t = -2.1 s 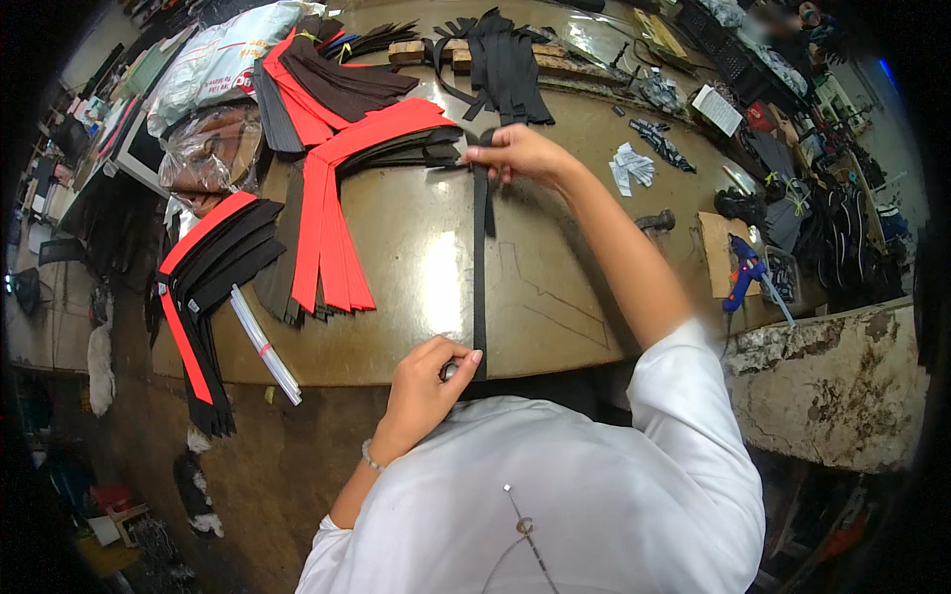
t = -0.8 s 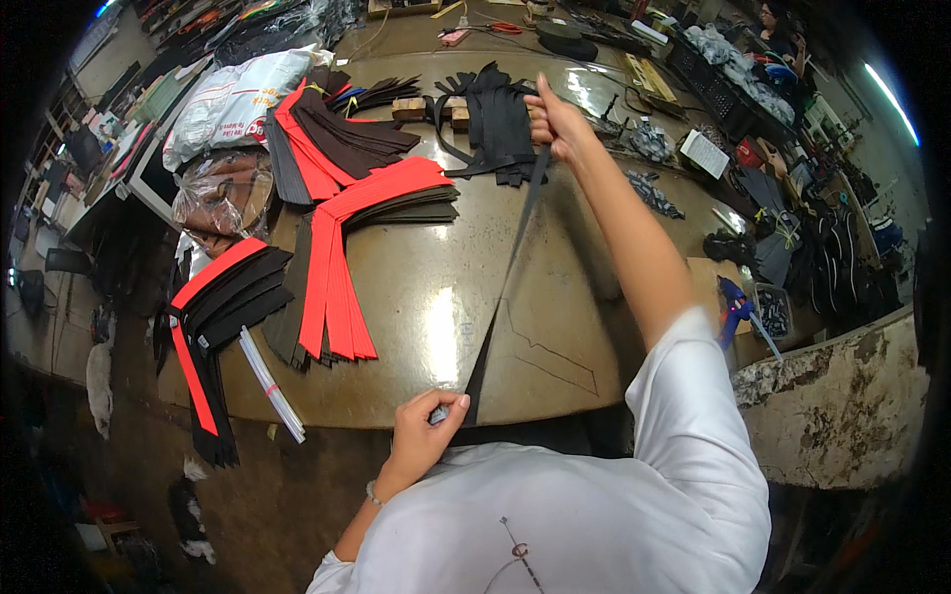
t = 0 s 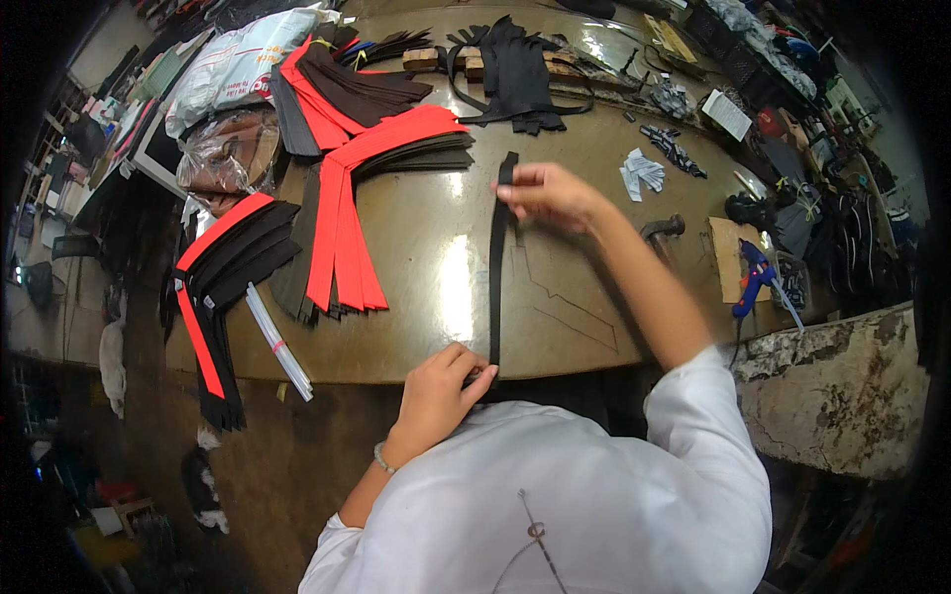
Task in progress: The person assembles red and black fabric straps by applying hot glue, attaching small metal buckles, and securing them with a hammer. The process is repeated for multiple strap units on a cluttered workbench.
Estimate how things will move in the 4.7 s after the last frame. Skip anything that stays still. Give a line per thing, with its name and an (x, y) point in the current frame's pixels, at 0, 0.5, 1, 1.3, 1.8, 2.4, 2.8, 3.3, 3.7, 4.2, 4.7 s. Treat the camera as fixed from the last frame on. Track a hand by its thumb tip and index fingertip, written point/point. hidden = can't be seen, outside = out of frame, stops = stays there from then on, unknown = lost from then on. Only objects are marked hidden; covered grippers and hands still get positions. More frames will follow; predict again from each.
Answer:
red V-shaped fabric strap: (339, 160) (339, 160) (339, 160) (339, 160) (339, 160) (339, 160) (339, 160) (345, 164) (502, 262) (502, 265) (494, 266)
blue hot glue gun: (755, 272) (755, 272) (762, 259) (576, 268) (555, 249) (748, 245) (749, 275) stops
left hand: (493, 367)/(484, 363) (500, 385)/(499, 359) (503, 382)/(500, 353) (503, 384)/(501, 354) (504, 385)/(502, 354) (505, 383)/(502, 355) (509, 384)/(506, 356) (507, 383)/(503, 354) (504, 384)/(502, 355) (502, 385)/(502, 355) (494, 322)/(490, 305)
right hand: (495, 193)/(490, 192) (570, 178)/(594, 151) (748, 255)/(763, 259) (584, 282)/(595, 249) (554, 265)/(566, 236) (742, 239)/(750, 252) (473, 190)/(463, 175) (369, 168)/(363, 155) (512, 261)/(510, 241) (511, 272)/(508, 253) (501, 285)/(495, 262)

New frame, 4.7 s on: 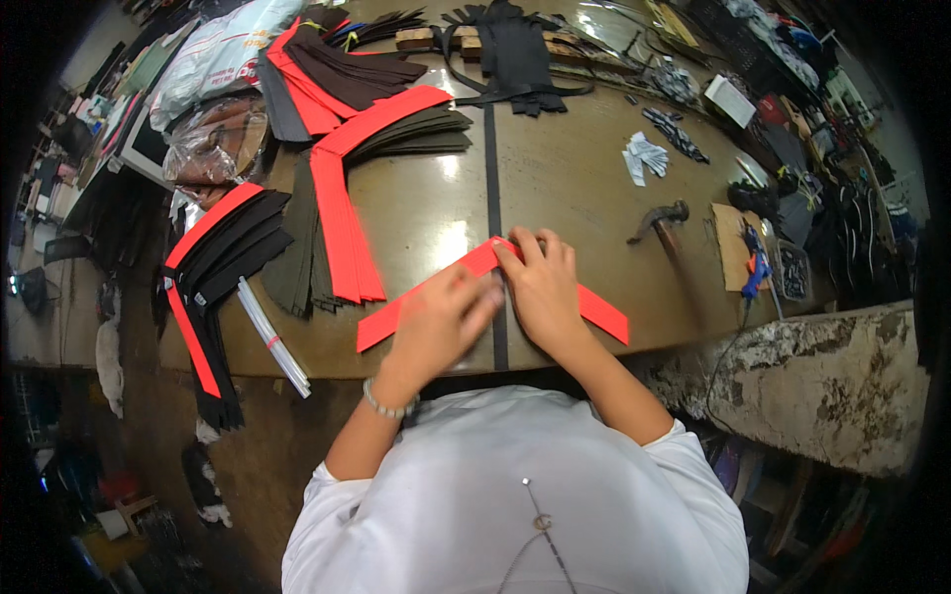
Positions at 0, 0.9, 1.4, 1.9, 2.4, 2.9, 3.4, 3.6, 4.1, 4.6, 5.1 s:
blue hot glue gun: (758, 264) (772, 251) (554, 238) (554, 264) (761, 242) (762, 264) stops
small black label: hidden hidden hidden hidden hidden hidden hidden hidden (664, 128) (499, 298) (484, 273)
left hand: (496, 311)/(491, 293) (474, 290)/(475, 277) (479, 292)/(479, 280) (480, 289)/(478, 280) (474, 292)/(470, 277) (475, 295)/(469, 280) (473, 292)/(468, 279) (474, 293)/(469, 280) (470, 293)/(467, 279) (493, 309)/(492, 303) (481, 277)/(474, 260)
right hand: (502, 272)/(495, 248) (762, 252)/(782, 255) (553, 259)/(569, 221) (549, 284)/(569, 243) (746, 236)/(753, 246) (681, 160)/(684, 166) (678, 125)/(678, 120) (675, 132)/(675, 127) (653, 135)/(662, 138) (508, 324)/(503, 302) (541, 294)/(539, 284)

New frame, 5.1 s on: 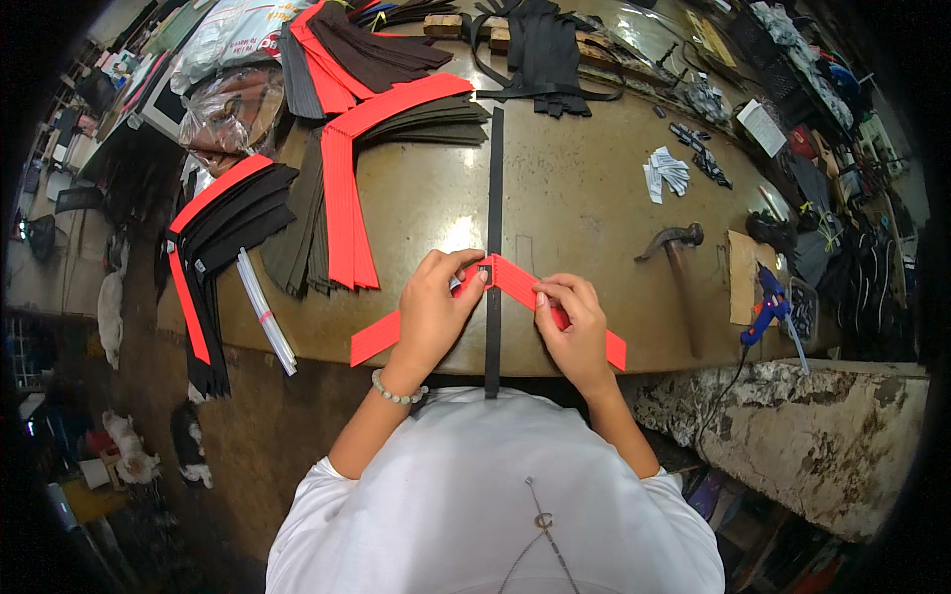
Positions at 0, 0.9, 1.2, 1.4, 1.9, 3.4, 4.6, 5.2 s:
black webbing strip: (495, 244) (497, 274) (499, 272) (500, 265) (496, 263) (495, 241) (526, 243) (506, 295)
red V-shaped fabric strap: (496, 270) (510, 279) (510, 278) (508, 276) (504, 271) (504, 265) (528, 277) (495, 272)
claw hammer: (679, 270) (679, 270) (679, 270) (679, 270) (679, 270) (555, 278) (673, 255) (673, 255)
left hand: (480, 276)/(476, 257) (483, 279)/(484, 263) (486, 282)/(484, 264) (494, 280)/(490, 255) (481, 278)/(488, 258) (476, 288)/(464, 263) (501, 272)/(485, 268) (487, 268)/(489, 250)
right hand: (539, 301)/(538, 290) (498, 256)/(499, 252) (498, 254)/(503, 253) (496, 251)/(510, 250) (528, 309)/(507, 280) (553, 286)/(575, 286) (517, 238)/(505, 199) (513, 278)/(506, 258)

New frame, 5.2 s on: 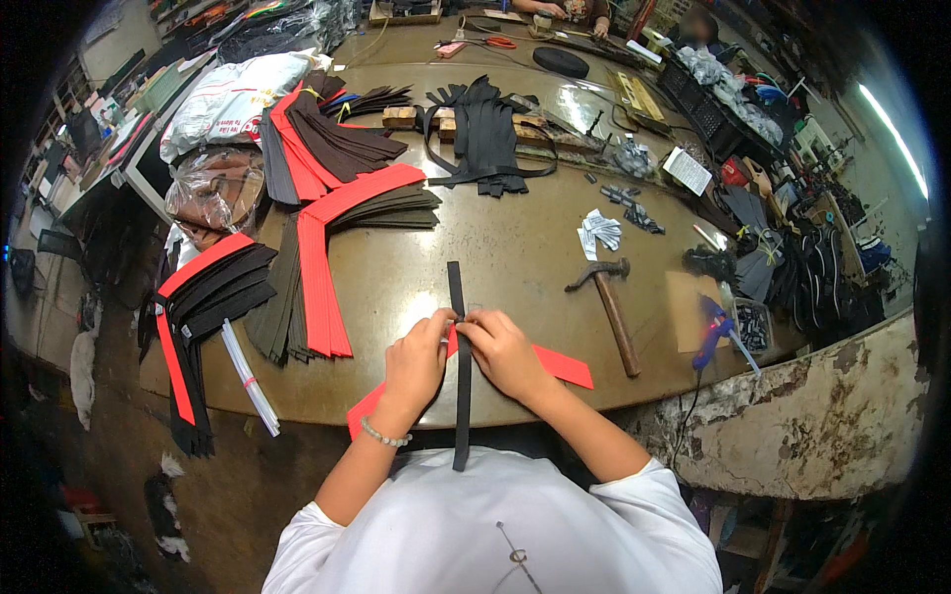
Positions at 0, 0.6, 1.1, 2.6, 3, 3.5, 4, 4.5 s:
red V-shaped fabric strap: (453, 339) (470, 334) (468, 337) (466, 321) stops
blue hot glue gun: (716, 327) (716, 327) (716, 327) (518, 317) (511, 344) (713, 317) stops
white printed label: hidden hidden hidden hidden hidden (408, 337) (477, 340) (481, 356)
left hand: (446, 336)/(446, 320) (446, 349)/(456, 327) (447, 345)/(457, 329) (457, 361)/(449, 326) (441, 352)/(447, 327) (364, 335)/(379, 275) (471, 356)/(460, 312) (468, 348)/(476, 339)
right hand: (469, 343)/(462, 326) (473, 366)/(466, 356) (480, 398)/(471, 389) (512, 337)/(537, 302) (507, 361)/(526, 333) (706, 324)/(716, 343) (489, 345)/(479, 338) (493, 349)/(486, 342)

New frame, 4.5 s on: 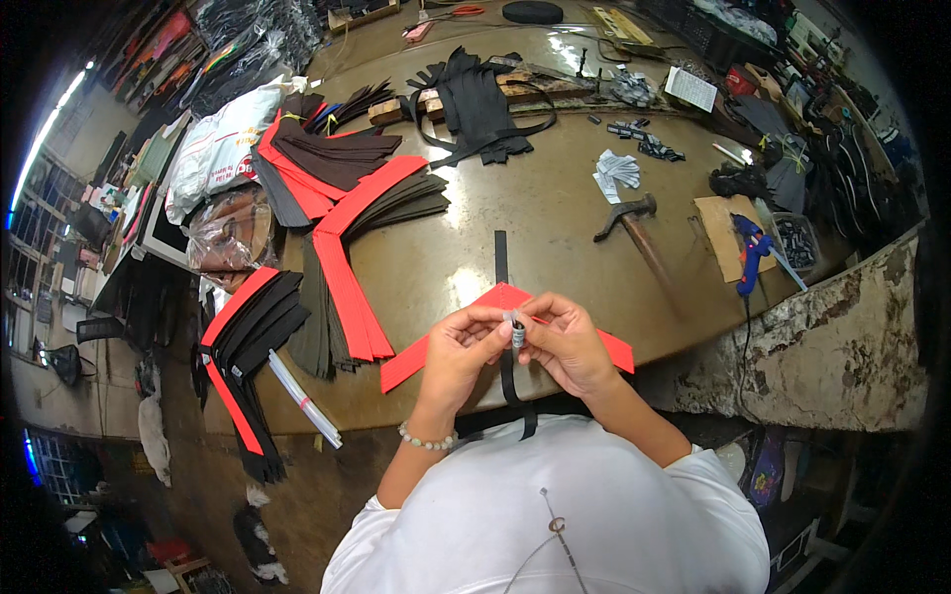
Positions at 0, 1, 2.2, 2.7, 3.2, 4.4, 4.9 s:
black webbing strip: (507, 365) (507, 365) (507, 365) (497, 314) (502, 282) (480, 265) (480, 265)
red V-shaped fabric strap: (504, 296) (504, 296) (498, 294) (502, 291) (528, 303) (493, 304) (486, 306)
claw hammer: (640, 242) (640, 242) (640, 242) (640, 242) (640, 242) (613, 242) (527, 310)
white printed label: (516, 330) (513, 327) (508, 297) (512, 298) hidden (515, 303) (509, 302)
left hand: (501, 324)/(509, 312) (504, 334)/(506, 334) (494, 328)/(489, 315) (497, 304)/(483, 298) (507, 308)/(500, 286) (466, 311)/(469, 279) (474, 304)/(469, 285)
right hand: (526, 320)/(518, 315) (521, 327)/(517, 324) (511, 303)/(525, 308) (516, 303)/(516, 294) (507, 248)/(507, 242) (616, 262)/(630, 263) (542, 320)/(563, 328)

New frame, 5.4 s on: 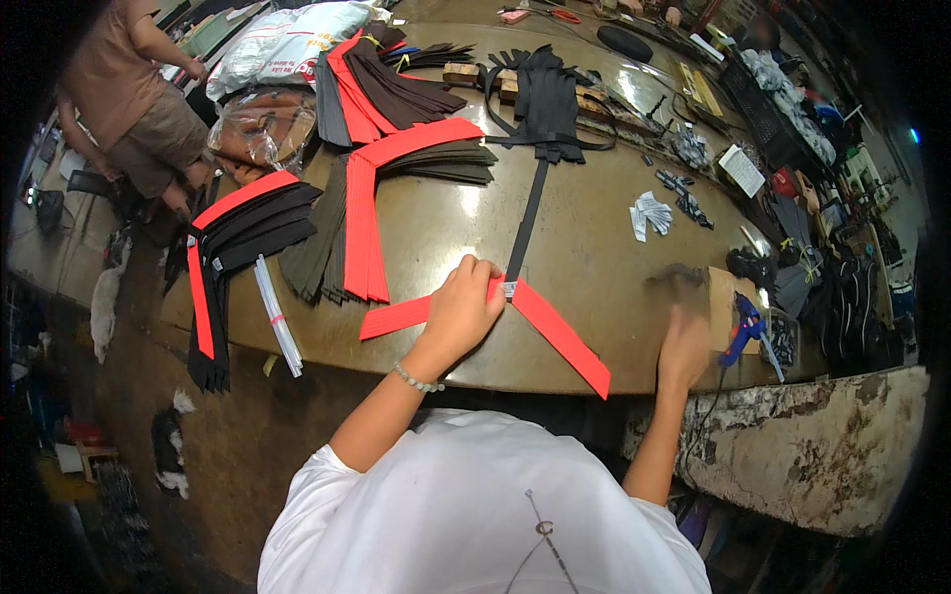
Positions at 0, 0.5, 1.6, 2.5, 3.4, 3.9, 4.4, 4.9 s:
black webbing strip: (523, 238) (583, 280) hidden hidden hidden hidden hidden hidden
red V-shaped fabric strap: (517, 293) (556, 301) (194, 229) (194, 229) (194, 229) (194, 229) (229, 231) (188, 238)
white printed label: (510, 290) (569, 316) (201, 235) stops
black webbing strip: hidden hidden (544, 141) (551, 245) (551, 259) (550, 267) (549, 267) (539, 270)
left hand: (502, 290)/(491, 275) (524, 290)/(529, 279) (472, 144)/(475, 130) (499, 317)/(499, 318) (506, 349)/(496, 349) (242, 268)/(227, 204) (240, 270)/(236, 223) (449, 313)/(448, 290)
right hand: (676, 308)/(688, 322) (674, 308)/(690, 320) (597, 593)/outside (509, 288)/(498, 287) (525, 281)/(521, 282) (537, 253)/(534, 253) (536, 254)/(534, 254) (530, 264)/(525, 259)

